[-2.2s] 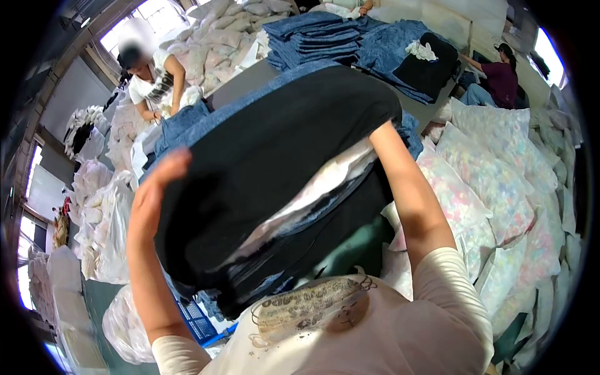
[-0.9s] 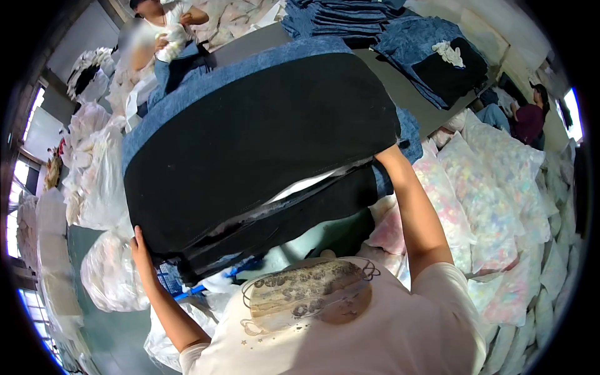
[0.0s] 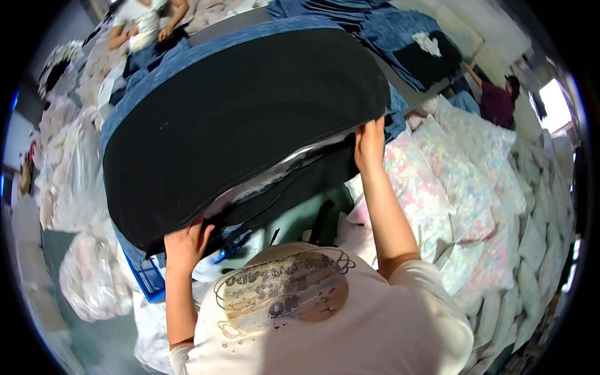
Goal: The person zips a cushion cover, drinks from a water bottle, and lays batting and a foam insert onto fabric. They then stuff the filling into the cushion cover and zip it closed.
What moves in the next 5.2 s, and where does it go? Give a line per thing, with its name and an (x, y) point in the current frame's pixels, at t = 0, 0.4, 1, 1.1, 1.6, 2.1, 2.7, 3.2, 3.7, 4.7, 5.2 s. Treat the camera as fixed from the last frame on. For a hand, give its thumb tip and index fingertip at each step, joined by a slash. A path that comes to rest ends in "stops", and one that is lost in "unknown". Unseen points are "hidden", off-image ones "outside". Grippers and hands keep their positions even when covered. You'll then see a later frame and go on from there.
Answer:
black and blue zippered cushion: (244, 127) (251, 117) (226, 123) (219, 124) (190, 147) (145, 181) (124, 195) (132, 191) (120, 204) (178, 152) (219, 127)
left hand: (213, 231)/(202, 215) (199, 217)/(177, 197) (176, 237)/(163, 213) (172, 240)/(160, 214) (168, 255)/(166, 239) (130, 262)/(146, 271) (122, 265)/(132, 280) (125, 263)/(136, 278) (125, 268)/(136, 282) (97, 281)/(105, 290) (187, 199)/(184, 194)
right hand: (369, 109)/(372, 101) (379, 92)/(363, 78) (329, 110)/(306, 102) (332, 116)/(306, 109) (298, 132)/(272, 128) (183, 246)/(178, 230) (144, 250)/(148, 255) (150, 257)/(157, 259) (165, 279)/(156, 270) (201, 213)/(207, 205) (206, 206)/(211, 202)

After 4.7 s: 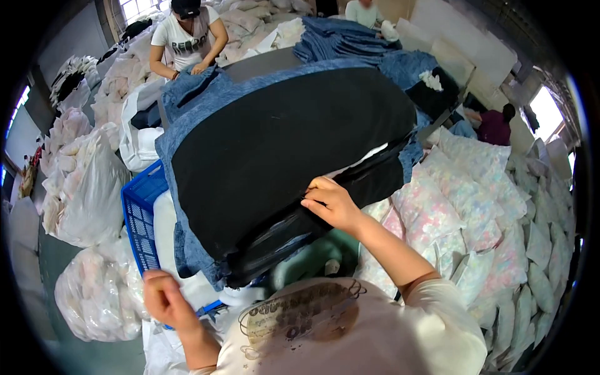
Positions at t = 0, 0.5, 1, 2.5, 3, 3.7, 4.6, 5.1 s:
black and blue zippered cushion: (286, 150) (317, 136) (320, 132) (393, 122) (394, 124) (379, 122) (369, 122) (343, 126)
left hand: (167, 277)/(175, 288) (280, 197)/(284, 190) (289, 199)/(292, 194) (422, 132)/(423, 130) (427, 133)/(431, 124) (424, 131)/(417, 124) (386, 101)/(388, 84) (268, 85)/(257, 71)
right hand: (305, 205)/(308, 199) (305, 201)/(307, 199) (355, 175)/(358, 173) (410, 145)/(408, 143) (414, 140)/(412, 137) (407, 133)/(411, 138) (411, 130)/(418, 126) (433, 113)/(431, 116)

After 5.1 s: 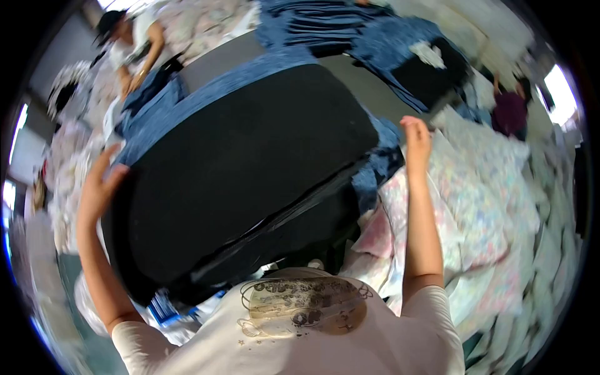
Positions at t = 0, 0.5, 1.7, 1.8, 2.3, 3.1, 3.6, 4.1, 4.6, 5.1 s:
black and blue zippered cushion: (244, 169) (184, 226) hidden hidden hidden hidden hidden hidden hidden hidden
clear water bottle with white lid and strap: hidden hidden hidden hidden hidden hidden (253, 219) (253, 219) (255, 220) (291, 337)
left hand: (122, 169)/(117, 148) (118, 287)/(127, 270) outside outside unknown
right hand: (405, 122)/(403, 124) (306, 97)/(297, 98) outside (244, 346)/(242, 339) (260, 321)/(252, 311) (297, 284)/(294, 279) (324, 264)/(324, 256) (270, 221)/(274, 220) (253, 221)/(253, 215) (288, 339)/(284, 335)

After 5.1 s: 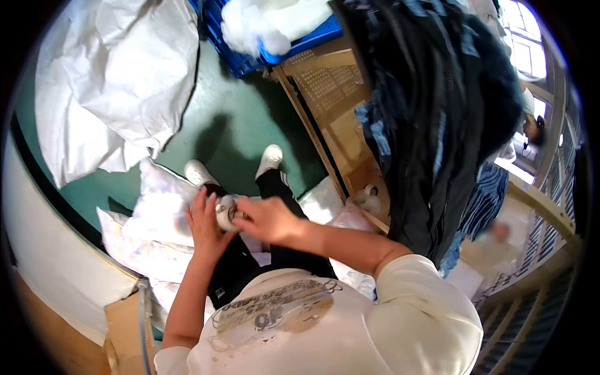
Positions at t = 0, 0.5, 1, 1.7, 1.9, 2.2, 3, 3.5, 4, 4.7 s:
clear water bottle with white lid and strap: (225, 214) (114, 263) (163, 280) (328, 341) (338, 373) (314, 335) outside hidden hidden hidden
left hand: (232, 223)/(213, 195) (149, 279)/(98, 260) (221, 315)/(146, 285) (321, 340)/(351, 318) (324, 365)/(355, 323) (309, 330)/(332, 322) (270, 348)/(262, 361) unknown

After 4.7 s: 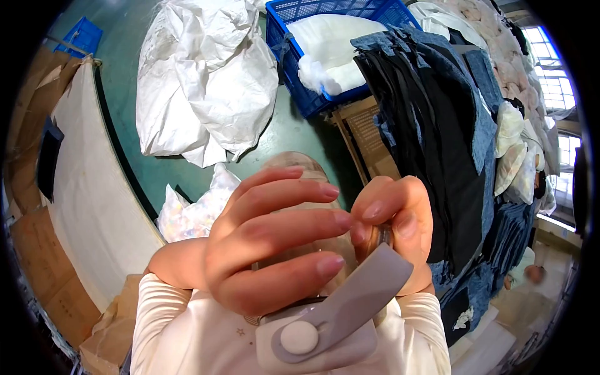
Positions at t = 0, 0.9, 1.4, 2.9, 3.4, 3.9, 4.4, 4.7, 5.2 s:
clear water bottle with white lid and strap: (307, 272) (487, 195) (522, 158) (519, 152) (518, 153) (517, 151) (518, 156) stops
left hand: (340, 273)/(337, 256) (491, 200)/(510, 176) (522, 164)/(531, 147) (523, 154)/(531, 140) (522, 154)/(531, 141) (519, 152)/(529, 139) (521, 159)/(530, 144) (521, 159)/(529, 146) (517, 158)/(525, 146)
right hand: (411, 222)/(365, 213) (516, 179)/(494, 173) (534, 159)/(524, 152) (529, 168)/(527, 153) (528, 169)/(526, 154) (528, 168)/(526, 151) (530, 175)/(527, 156) stops

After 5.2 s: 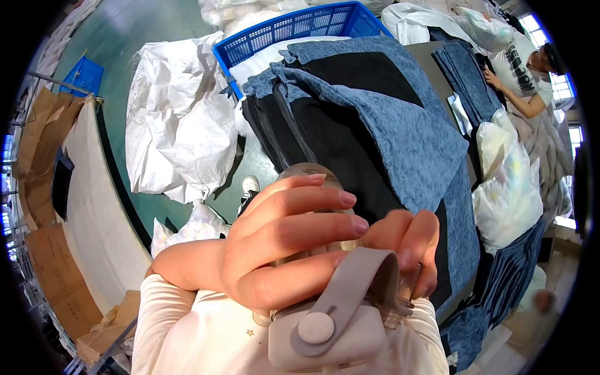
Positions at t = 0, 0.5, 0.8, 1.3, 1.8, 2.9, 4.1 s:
clear water bottle with white lid and strap: (320, 272) (338, 272) (354, 276) (366, 280) (360, 275) (326, 209) (258, 196)
left hand: (346, 267)/(351, 249) (363, 263)/(372, 250) (378, 274)/(395, 255) (388, 284)/(401, 260) (381, 268)/(400, 251) (324, 232)/(326, 176) (261, 210)/(258, 171)
right hand: (422, 300)/(403, 262) (429, 300)/(417, 261) (434, 303)/(426, 270) (441, 305)/(427, 284) (438, 299)/(422, 278) (412, 216)/(420, 180) (281, 219)/(285, 199)

